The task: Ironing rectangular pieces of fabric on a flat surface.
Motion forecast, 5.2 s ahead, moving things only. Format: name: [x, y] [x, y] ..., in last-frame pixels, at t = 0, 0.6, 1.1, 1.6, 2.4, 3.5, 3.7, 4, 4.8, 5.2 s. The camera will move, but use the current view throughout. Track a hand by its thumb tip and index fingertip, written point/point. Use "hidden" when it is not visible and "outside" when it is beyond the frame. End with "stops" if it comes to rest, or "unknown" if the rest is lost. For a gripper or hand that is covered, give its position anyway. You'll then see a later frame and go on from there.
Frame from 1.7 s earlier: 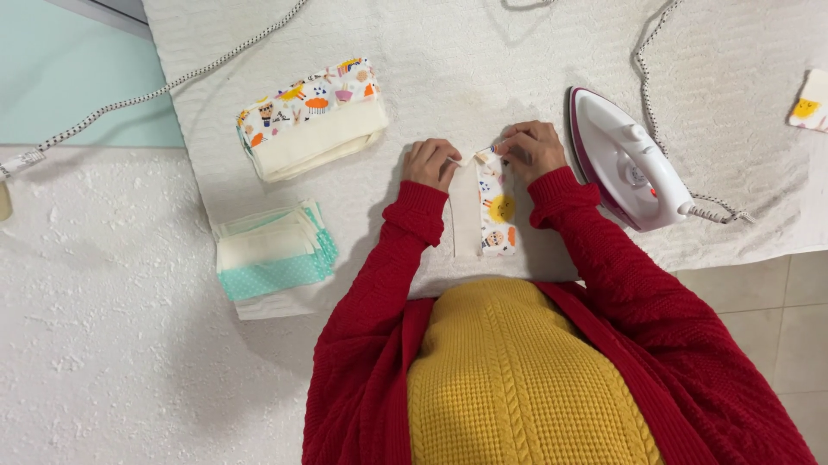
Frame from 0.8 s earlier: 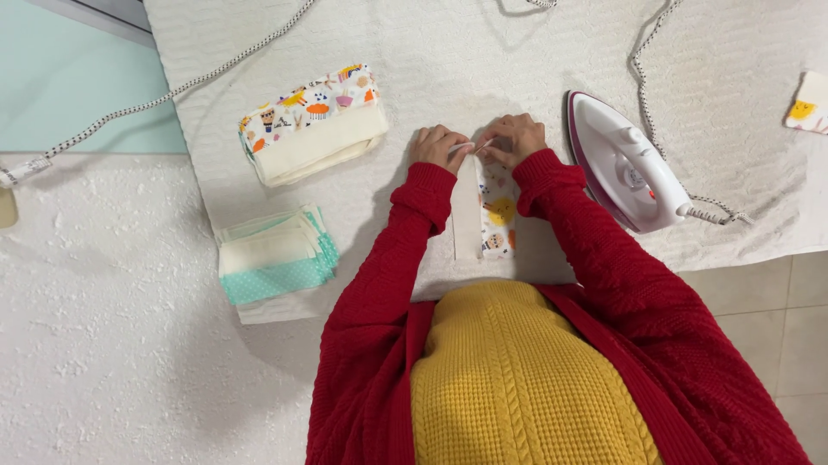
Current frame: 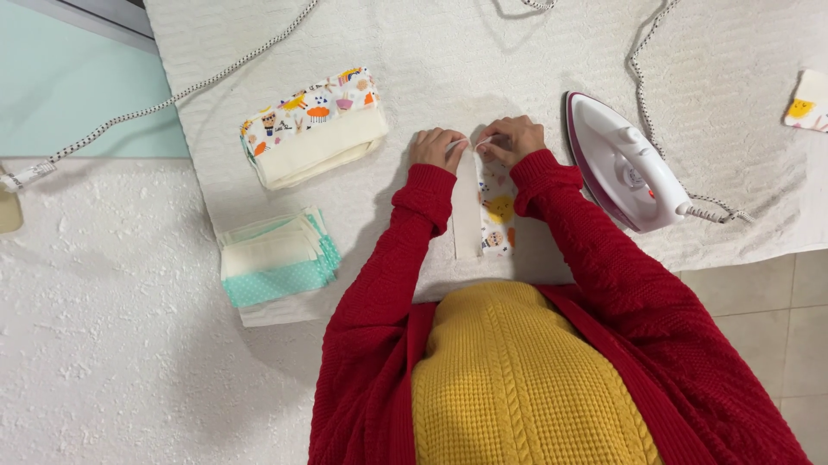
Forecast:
white and magenta iron: [624, 163] [624, 163] [624, 163] [624, 163] [624, 163] [755, 92] [747, 85] [760, 76] [574, 165] [553, 140]
cream fabric rectangle with sun print: [483, 201] [542, 141] outside outside hidden hidden hidden hidden outside outside
cream fabric rectangle with balloon and orange print: [314, 127] [314, 127] [314, 127] [314, 127] [314, 127] [307, 128] [329, 135] [479, 160] [639, 203] [639, 203]
left hand: [464, 143]/[459, 141] [435, 153]/[428, 131] [431, 157]/[431, 142] [417, 159]/[418, 149] [415, 150]/[419, 141] [329, 111]/[329, 107] [398, 134]/[392, 130] [528, 183]/[520, 177] [461, 160]/[446, 151] [431, 177]/[425, 164]
right hand: [482, 148]/[486, 138] [586, 113]/[587, 111] outside outside [645, 168]/[656, 127] [740, 77]/[766, 30] [740, 72]/[787, 25] [783, 85]/[824, 60] [570, 174]/[599, 167] [550, 146]/[581, 139]

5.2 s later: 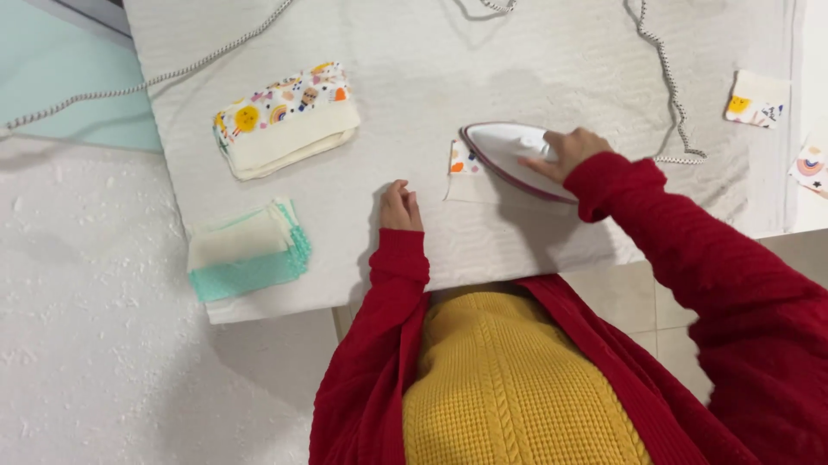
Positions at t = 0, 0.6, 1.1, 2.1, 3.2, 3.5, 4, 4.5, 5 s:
white and magenta iron: [524, 159] [528, 184] [500, 183] [567, 190] [542, 191] [550, 189] [560, 189] [522, 164] [547, 159]
left hand: [410, 194]/[404, 182] [463, 169]/[447, 177] [453, 172]/[440, 173] [453, 173]/[441, 177] [461, 158]/[452, 158] [461, 158]/[452, 158] [457, 155]/[447, 156] [455, 157]/[442, 144] [449, 163]/[435, 148]
right hand: [521, 164]/[549, 159] [515, 183]/[551, 175] [490, 177]/[513, 177] [563, 183]/[587, 186] [527, 198]/[559, 187] [535, 194]/[566, 184] [548, 192]/[575, 177] [490, 169]/[520, 162] [520, 162]/[549, 153]

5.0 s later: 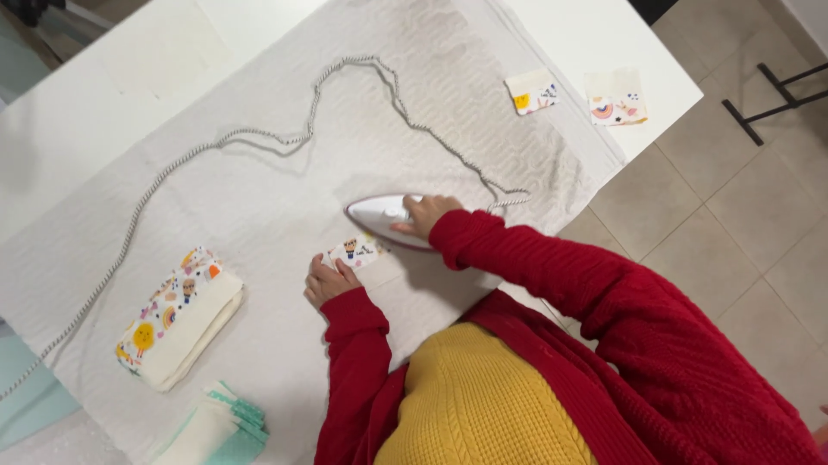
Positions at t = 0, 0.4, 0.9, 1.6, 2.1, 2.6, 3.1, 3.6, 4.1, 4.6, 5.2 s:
white and magenta iron: [401, 220] [441, 183] [448, 185] [448, 185] [448, 185] [448, 185] [448, 185] [448, 185] [448, 185] [456, 184] [420, 211]
cream fabric rectangle with balloon and orange print: [367, 260] [371, 265] [353, 277] [350, 291] [361, 279] [363, 281] [365, 279] [365, 278] [367, 280] [374, 279] [375, 285]
left hand: [338, 262]/[319, 257] [332, 262]/[317, 259] [325, 266]/[313, 257] [422, 314]/[413, 292] [347, 250]/[334, 244] [350, 251]/[338, 241] [353, 246]/[344, 237] [350, 248]/[348, 245] [348, 257]/[357, 237] [341, 261]/[366, 230] [343, 260]/[364, 235]
right hand: [388, 230]/[412, 207] [427, 183]/[453, 162] [394, 244]/[382, 231] [388, 238]/[378, 227] [383, 231]/[380, 222] [369, 238]/[363, 228] [376, 231]/[373, 225] [377, 227]/[376, 225] [379, 228]/[373, 225] [456, 183]/[468, 157] [426, 225]/[440, 197]

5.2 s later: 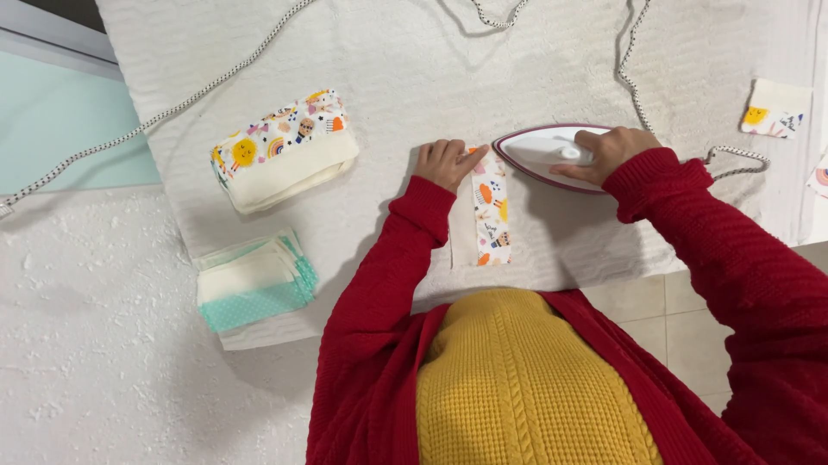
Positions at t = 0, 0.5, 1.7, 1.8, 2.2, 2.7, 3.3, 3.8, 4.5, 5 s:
white and magenta iron: [564, 156] [538, 150] [511, 137] [508, 137] [473, 124] [463, 134] stops
left hand: [445, 160]/[482, 147] [439, 159]/[446, 154] [417, 165]/[426, 159] [405, 172]/[420, 163] [392, 157]/[391, 147] [394, 159]/[393, 155] [395, 161]/[398, 156] stops
right hand: [555, 173]/[583, 151] [531, 168]/[555, 141] [500, 158]/[522, 128] [494, 158]/[516, 128] [448, 149]/[475, 118] [446, 159]/[472, 128] [444, 157]/[466, 126] [445, 155]/[469, 124] [443, 153]/[465, 122] [445, 155]/[471, 125]

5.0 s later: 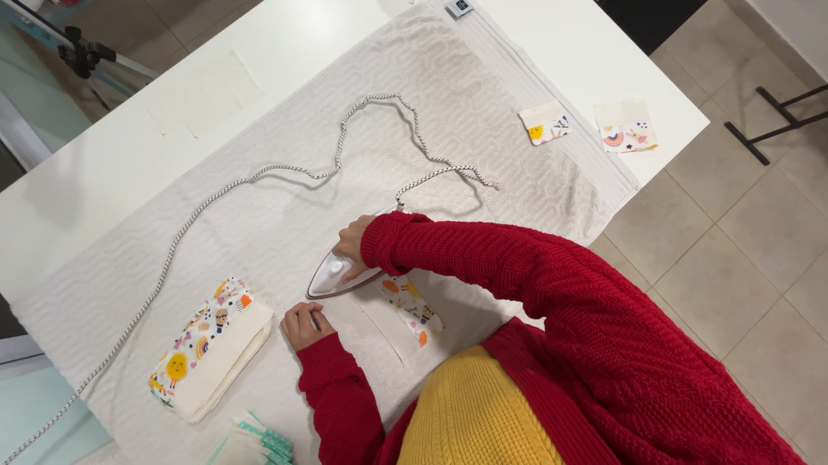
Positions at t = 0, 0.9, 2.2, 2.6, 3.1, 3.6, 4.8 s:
white and magenta iron: [345, 264] [345, 262] [345, 262] [349, 258] [396, 236] [382, 256] [356, 258]
left hand: [315, 311]/[319, 310] [314, 309]/[318, 309] [315, 309]/[319, 308] [314, 311]/[318, 309] [307, 319]/[311, 317] [309, 316]/[312, 315] [338, 303]/[338, 288]
right hand: [347, 287]/[358, 255] [345, 286]/[357, 254] [346, 285]/[358, 254] [350, 283]/[363, 251] [390, 250]/[404, 219] [374, 256]/[392, 238] [344, 272]/[365, 256]

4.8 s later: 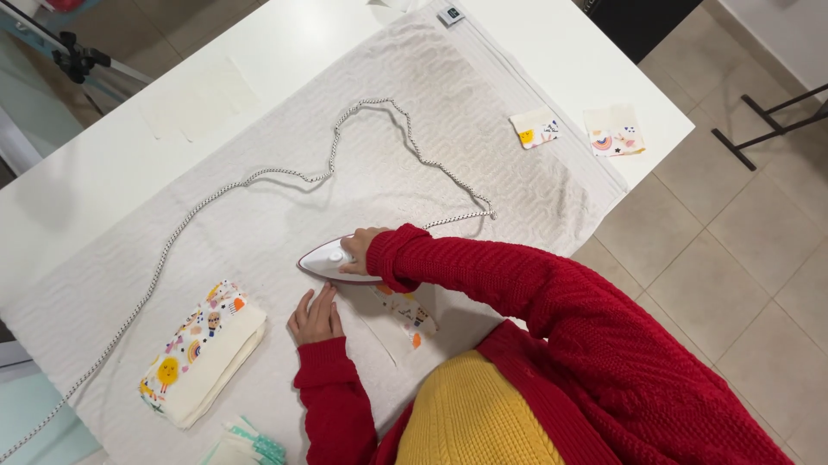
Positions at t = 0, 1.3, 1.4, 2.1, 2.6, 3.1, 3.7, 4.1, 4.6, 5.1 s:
white and magenta iron: [352, 258] [405, 243] [414, 239] [438, 221] stops
cream fabric rectangle with balloon and orange print: [392, 314] [392, 314] [392, 314] [385, 314] [371, 319] [382, 319] stops
left hand: [333, 305]/[334, 289] [333, 308]/[332, 293] [339, 292]/[333, 283] [365, 276]/[358, 276] [339, 361]/[311, 347] [379, 355]/[373, 344] [348, 282]/[342, 276] [346, 282]/[341, 280] [341, 282]/[340, 281] [346, 288]/[344, 282]
right hand: [340, 272]/[360, 256] [393, 245]/[412, 230] [403, 239]/[421, 225] [412, 299]/[410, 270] [398, 294]/[386, 273] [366, 289]/[357, 275] [364, 268]/[357, 263] [365, 266]/[359, 263] stops

